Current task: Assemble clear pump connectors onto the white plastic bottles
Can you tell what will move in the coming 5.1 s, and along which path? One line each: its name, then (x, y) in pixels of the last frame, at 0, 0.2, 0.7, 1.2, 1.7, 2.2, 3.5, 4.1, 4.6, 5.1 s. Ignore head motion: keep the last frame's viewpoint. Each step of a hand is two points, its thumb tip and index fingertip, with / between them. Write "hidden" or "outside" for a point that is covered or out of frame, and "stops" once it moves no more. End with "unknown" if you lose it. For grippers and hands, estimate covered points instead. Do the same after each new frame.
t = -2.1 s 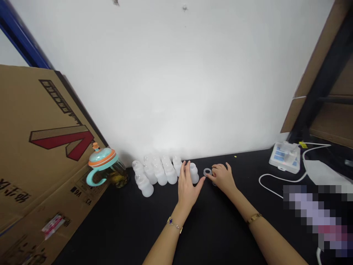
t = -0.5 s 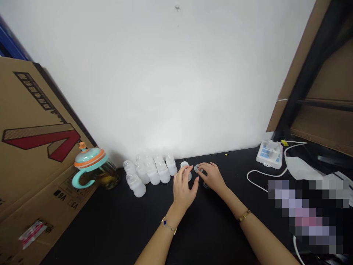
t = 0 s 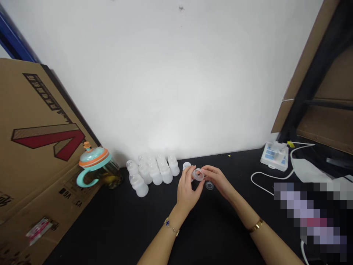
clear silicone nipple-shaped connector: (210, 185) (210, 185) (209, 186) (208, 186) (208, 171) (210, 171) (204, 170) (202, 173) (198, 175) (197, 175)
right hand: (202, 169)/(199, 172) (202, 168)/(201, 173) (207, 183)/(208, 182) (209, 183)/(206, 184) (207, 164)/(210, 169) (207, 166)/(211, 167) (205, 167)/(204, 168) (202, 169)/(201, 170) (200, 173)/(203, 175) (199, 174)/(203, 176)

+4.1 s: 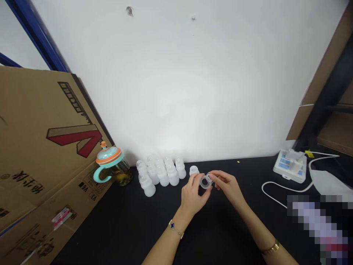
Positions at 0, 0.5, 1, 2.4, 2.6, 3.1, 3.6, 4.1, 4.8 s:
clear silicone nipple-shaped connector: (208, 179) (205, 181) (204, 181) (206, 182) (206, 181) (205, 181) (203, 183) stops
left hand: (208, 186)/(205, 175) (206, 184)/(203, 174) (206, 184)/(203, 174) (209, 187)/(206, 176) (209, 186)/(205, 175) (203, 182)/(203, 179) (202, 183)/(202, 183) (203, 182)/(202, 185) (204, 184)/(203, 186)
right hand: (209, 175)/(208, 175) (207, 179)/(209, 181) (206, 179)/(209, 181) (205, 180)/(205, 178) (207, 178)/(207, 177) (206, 179)/(205, 177) (203, 181)/(203, 183) (203, 182)/(203, 185) (205, 184)/(204, 186)

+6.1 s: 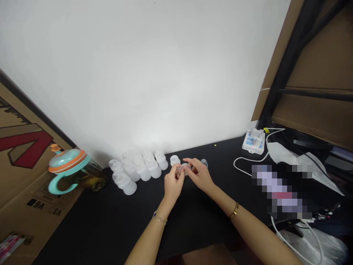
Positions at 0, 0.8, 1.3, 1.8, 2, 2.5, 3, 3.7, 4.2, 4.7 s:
left hand: (184, 168)/(184, 168) (186, 169)/(189, 175) (182, 169)/(183, 171) (184, 170)/(187, 170) (184, 169)/(185, 172) (183, 167)/(185, 173) (183, 164)/(184, 163) (183, 165)/(184, 165) (183, 166)/(185, 168) (183, 166)/(185, 169)

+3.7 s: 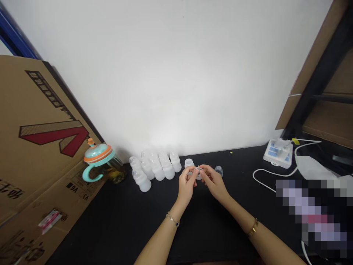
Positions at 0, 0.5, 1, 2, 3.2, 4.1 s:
left hand: (198, 169)/(198, 170) (198, 170)/(199, 173) (197, 171)/(199, 174) (198, 174)/(198, 177) (198, 170)/(198, 170) (198, 170)/(197, 174)

